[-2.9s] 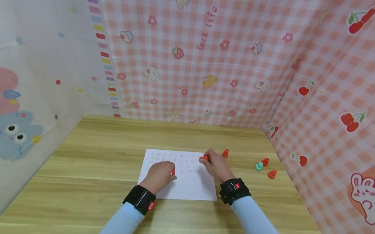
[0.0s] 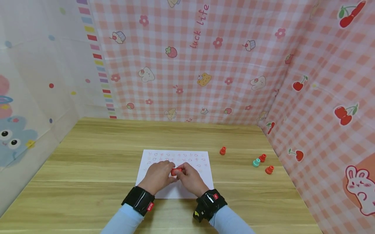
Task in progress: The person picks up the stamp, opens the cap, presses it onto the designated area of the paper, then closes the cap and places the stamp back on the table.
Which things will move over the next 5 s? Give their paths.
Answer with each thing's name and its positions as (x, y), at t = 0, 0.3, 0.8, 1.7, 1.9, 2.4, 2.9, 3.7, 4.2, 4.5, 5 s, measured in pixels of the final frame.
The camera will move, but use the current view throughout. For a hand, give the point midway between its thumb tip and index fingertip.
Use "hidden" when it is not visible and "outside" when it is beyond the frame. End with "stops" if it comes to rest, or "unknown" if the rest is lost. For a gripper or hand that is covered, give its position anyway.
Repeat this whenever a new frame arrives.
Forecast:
red stamp: (178, 171) (182, 170) (196, 166) (226, 161) (237, 161) hidden hidden hidden hidden hidden (257, 172)
red stamp cap: (173, 172) (178, 171) (192, 167) hidden hidden hidden hidden hidden hidden hidden hidden
left hand: (174, 174) (172, 173) (167, 176) (167, 176) (167, 176) (166, 175) (166, 175) (166, 176) (163, 174) stops
right hand: (176, 169) (181, 167) (193, 163) (221, 159) (232, 161) (251, 168) unknown

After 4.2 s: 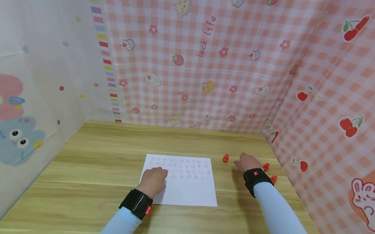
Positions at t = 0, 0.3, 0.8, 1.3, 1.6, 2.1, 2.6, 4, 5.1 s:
red stamp: (226, 158) (226, 158) (226, 158) (224, 158) (225, 158) (224, 157) (224, 160) (198, 173) (181, 178)
red stamp cap: hidden hidden hidden hidden hidden hidden (222, 161) (194, 174) (177, 179)
left hand: (165, 178) (164, 179) (164, 180) (165, 181) (165, 181) (167, 182) (169, 181) (173, 180) (177, 181)
right hand: (236, 159) (230, 154) (225, 153) (223, 156) (224, 156) (223, 155) (222, 157) (196, 172) (178, 177)

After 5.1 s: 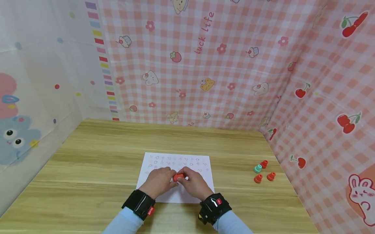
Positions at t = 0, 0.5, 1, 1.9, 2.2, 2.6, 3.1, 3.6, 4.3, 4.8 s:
red stamp: (179, 177) (179, 176) (180, 174) (182, 174) (184, 175) (193, 168) (207, 165) (210, 170) (207, 173) (206, 172)
right hand: (177, 175) (176, 173) (178, 172) (179, 171) (181, 171) (192, 165) (205, 162) (207, 168) (205, 172) (204, 170)

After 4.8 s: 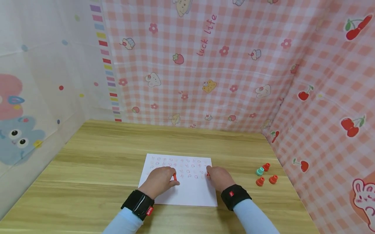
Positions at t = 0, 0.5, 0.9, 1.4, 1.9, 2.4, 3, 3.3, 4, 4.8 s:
red stamp: (208, 174) (208, 174) (208, 175) (207, 175) (208, 175) (209, 173) (210, 166) (205, 168) (195, 172) (183, 174)
right hand: (206, 172) (206, 172) (205, 173) (206, 172) (206, 173) (207, 171) (206, 165) (201, 166) (192, 170) (182, 172)

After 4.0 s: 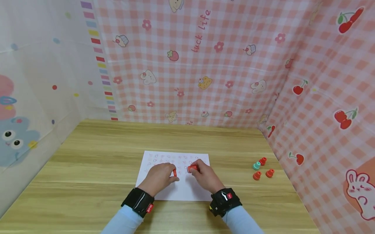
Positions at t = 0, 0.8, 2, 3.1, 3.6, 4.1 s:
red stamp: (192, 168) (181, 171) (181, 170) (224, 165) hidden hidden
left hand: (176, 175) (177, 174) (178, 172) (164, 177) stops
right hand: (189, 166) (179, 169) (179, 168) (221, 164) (238, 164) (243, 165)

